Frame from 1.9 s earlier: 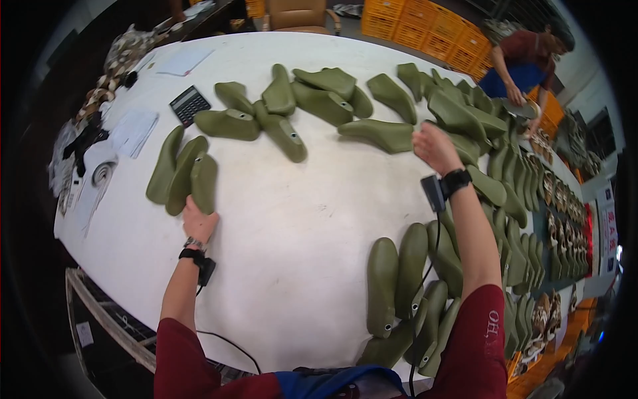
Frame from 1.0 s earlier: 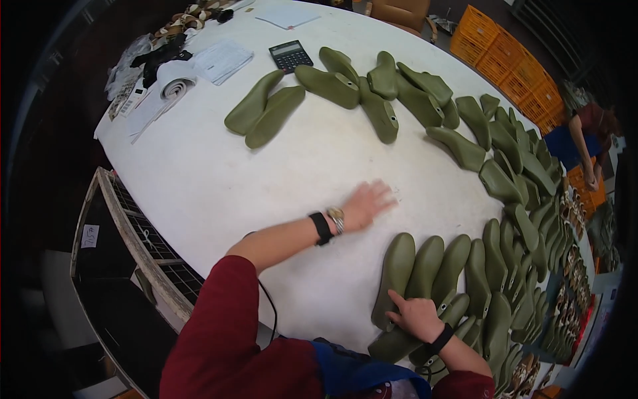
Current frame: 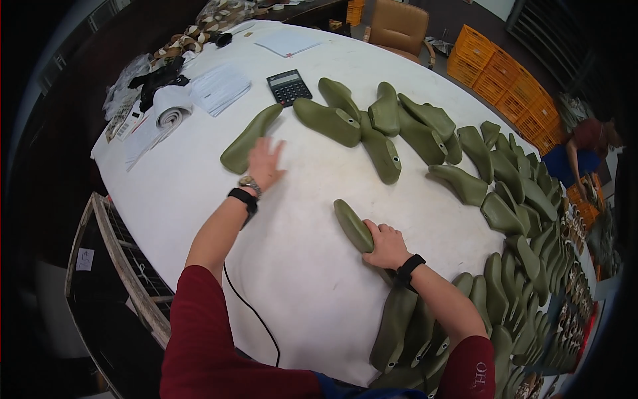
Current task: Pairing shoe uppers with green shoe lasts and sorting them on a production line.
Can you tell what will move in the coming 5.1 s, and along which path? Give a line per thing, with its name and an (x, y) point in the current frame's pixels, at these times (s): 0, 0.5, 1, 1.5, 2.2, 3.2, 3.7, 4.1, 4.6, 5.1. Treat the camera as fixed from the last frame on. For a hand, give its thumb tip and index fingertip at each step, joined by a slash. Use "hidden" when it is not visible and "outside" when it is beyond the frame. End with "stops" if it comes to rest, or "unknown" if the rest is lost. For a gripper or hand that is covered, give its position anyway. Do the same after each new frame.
green shoe last: (356, 228) (540, 196) stops
green shoe last: (247, 141) (264, 139) (288, 180) (355, 248) (495, 341) stops
green shoe last: (381, 151) (381, 151) (375, 144) (427, 270) (523, 338) hidden hidden hidden hidden (519, 347)
green shoe last: (385, 109) (385, 109) (385, 109) (385, 109) (385, 109) (374, 106) (408, 136) (468, 212) (494, 283) (507, 327)
green shoe last: (339, 97) (339, 97) (339, 97) (339, 97) (339, 97) (349, 100) (361, 95) (467, 213) stops
green shoe last: (327, 122) (327, 122) (327, 122) (327, 122) (327, 122) (327, 122) (327, 122) (327, 122) (375, 121) (463, 182)
left hand: (282, 172)/(281, 141) (257, 177)/(242, 152) (270, 220)/(260, 188) (344, 263)/(347, 268) (424, 260)/(424, 241) (346, 114)/(336, 98) (351, 115)/(348, 115) (372, 129)/(363, 108) (379, 123)/(367, 107) (459, 176)/(444, 162)
right hand: (368, 254)/(366, 223) (521, 216)/(530, 183) (377, 164)/(378, 143) (443, 277)/(431, 270) (499, 354)/(508, 345) (365, 137)/(376, 112) (389, 166)/(407, 149) (474, 245)/(457, 234) (504, 332)/(488, 316) unknown

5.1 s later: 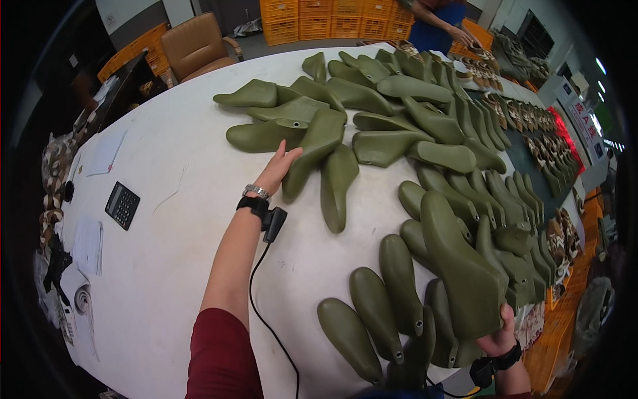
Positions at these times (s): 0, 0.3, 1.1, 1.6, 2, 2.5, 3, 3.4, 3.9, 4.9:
green shoe last: (476, 279) (506, 298) (568, 321) (553, 365) (579, 313) (590, 264) (580, 215) (545, 187) (539, 184) (543, 181)
green shoe last: (417, 354) (417, 354) (417, 354) (404, 341) (428, 381) (545, 318) (574, 259) (564, 209) (530, 194) (533, 196)
left hand: (301, 151)/(285, 145) (358, 230)/(344, 196) (417, 375)/(405, 356) (397, 352)/(372, 330) (403, 397)/(404, 385) (524, 353)/(531, 320) (568, 263)/(569, 256) (564, 211)/(556, 215) (529, 204)/(524, 183) (554, 244)/(548, 231)

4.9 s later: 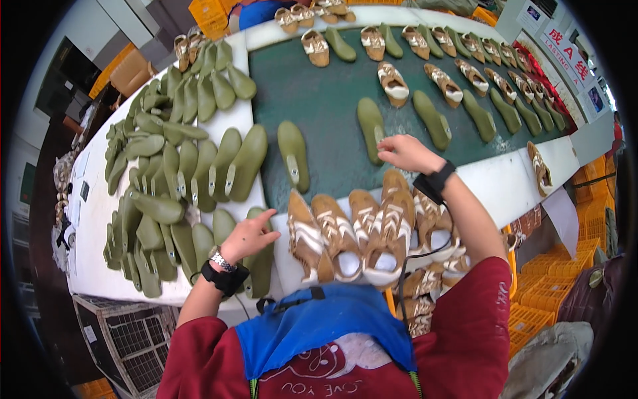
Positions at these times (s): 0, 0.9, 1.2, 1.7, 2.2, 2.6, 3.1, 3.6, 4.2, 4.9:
green shoe last: (293, 156) (293, 156) (293, 156) (293, 156) (293, 156) (306, 151) (332, 148) stops
brown and white shoe upper: (307, 239) (313, 221) (339, 163) (341, 98) (340, 90) (350, 92) stops
brown and white shoe upper: (337, 237) (337, 237) (337, 237) (337, 237) (337, 237) (337, 237) (337, 237) (319, 239) (293, 237) (283, 156)
left hand: (277, 236)/(272, 210) (290, 269)/(286, 246) (249, 267)/(236, 247) (254, 268)/(239, 257) (249, 270)/(241, 262) (254, 266)/(243, 259) (242, 268)/(226, 250) (252, 272)/(241, 251) (157, 359)/(144, 355) (220, 260)/(210, 251)
right hand: (382, 157)/(381, 148) (323, 243)/(330, 221) (354, 185)/(358, 168) (343, 123)/(352, 106) (330, 116)/(329, 107) (312, 170)/(305, 151) (321, 221)/(320, 211) (335, 265)/(336, 259) (312, 234)/(310, 229) (300, 168)/(302, 155)

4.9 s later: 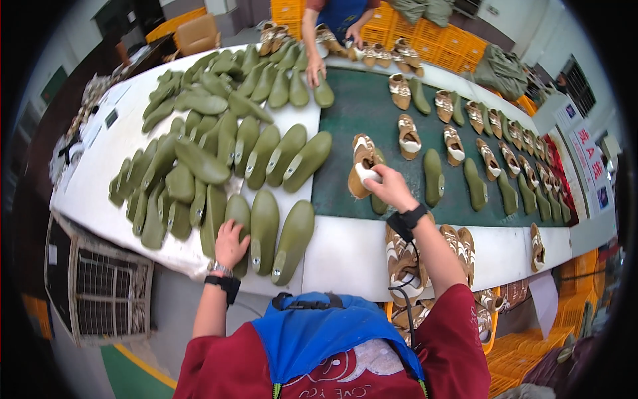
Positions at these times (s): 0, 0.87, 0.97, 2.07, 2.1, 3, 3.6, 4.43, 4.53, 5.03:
brown and white shoe upper: (363, 166) (355, 134) (372, 139) stops
green shoe last: (293, 240) (293, 240) (293, 240) (315, 234) (317, 233) (363, 238) (356, 235) (358, 233) stops
green shoe last: (263, 230) (263, 230) (263, 230) (263, 230) (263, 230) (338, 227) (327, 224) stops
green shoe last: (237, 224) (237, 224) (237, 224) (263, 240) (265, 239) (307, 244) stops
green shoe last: (213, 221) (213, 221) (213, 221) (213, 221) (213, 221) (226, 206) (221, 218) (269, 236) (271, 240) (280, 240)
left hand: (247, 238)/(240, 226) (236, 242)/(232, 233) (235, 242)/(231, 232) (263, 252)/(258, 230) (267, 252)/(262, 230) (232, 230)/(222, 204) (222, 237)/(207, 207) (268, 252)/(258, 218) (268, 250)/(261, 219) (273, 244)/(271, 220)
right hand: (369, 181)/(371, 172) (352, 161)/(352, 147) (335, 167)/(334, 156) (296, 256)/(298, 246) (301, 255)/(303, 246) (348, 259)/(353, 243) (331, 255)/(336, 240) stops

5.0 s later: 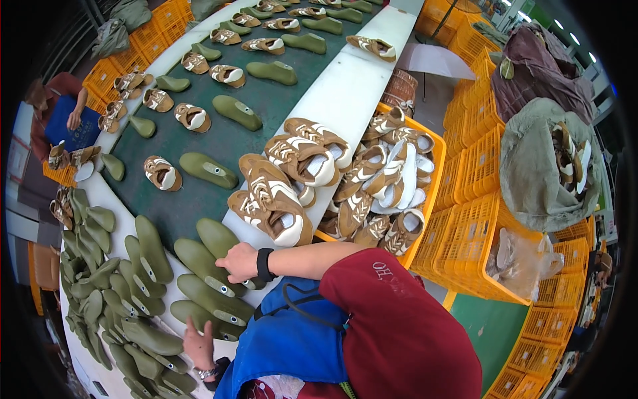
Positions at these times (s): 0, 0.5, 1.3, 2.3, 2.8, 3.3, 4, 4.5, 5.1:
green shoe last: (222, 243) (220, 246) (219, 247) (213, 256) (212, 257) (167, 223) (165, 213) stops
right hand: (233, 278)/(225, 266) (232, 277)/(221, 263) (234, 276)/(223, 264) (238, 275)/(226, 260) (249, 280)/(232, 265) (189, 222)/(175, 216) (194, 263)/(190, 256) (220, 282)/(210, 275) (224, 284)/(219, 278)

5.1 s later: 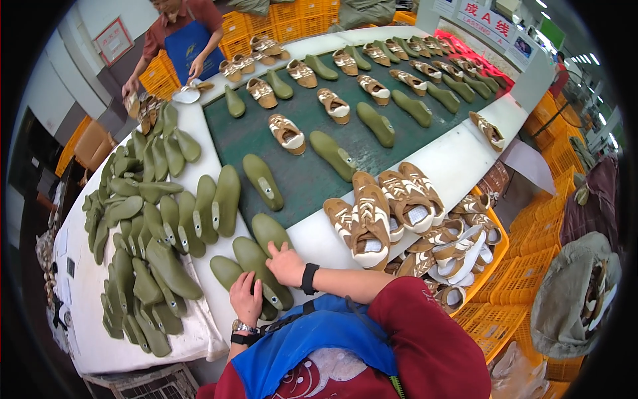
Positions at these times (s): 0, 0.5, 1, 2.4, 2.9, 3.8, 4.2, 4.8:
right hand: (277, 269)/(275, 261) (268, 267)/(270, 261) (269, 266)/(269, 260) (272, 267)/(273, 260) (273, 266)/(274, 260) (281, 266)/(278, 259) (283, 268)/(277, 258) (293, 271)/(282, 245)

